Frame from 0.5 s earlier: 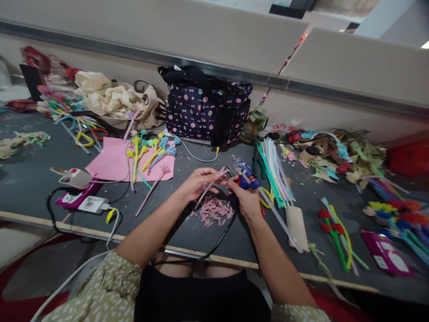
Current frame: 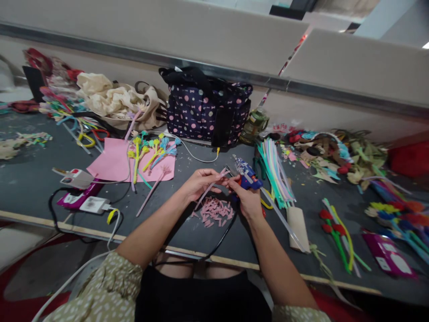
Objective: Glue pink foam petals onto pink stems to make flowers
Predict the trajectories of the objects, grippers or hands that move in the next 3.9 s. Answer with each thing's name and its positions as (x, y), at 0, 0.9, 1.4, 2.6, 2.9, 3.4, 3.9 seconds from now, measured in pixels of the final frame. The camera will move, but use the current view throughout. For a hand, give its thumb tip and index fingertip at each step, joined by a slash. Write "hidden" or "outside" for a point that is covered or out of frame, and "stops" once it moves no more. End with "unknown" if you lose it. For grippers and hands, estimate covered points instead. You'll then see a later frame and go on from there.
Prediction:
blue hot glue gun: (249, 177) (255, 177) (252, 178) (251, 179) (250, 179) (258, 179) (255, 181)
small pink petal piece: (226, 181) (230, 180) (229, 181) (228, 182) (228, 182) (227, 178) (219, 166)
left hand: (221, 177)/(221, 178) (224, 182)/(220, 184) (225, 185)/(221, 186) (224, 187)/(222, 188) (225, 187)/(222, 188) (225, 182)/(221, 184) (218, 169)/(217, 172)

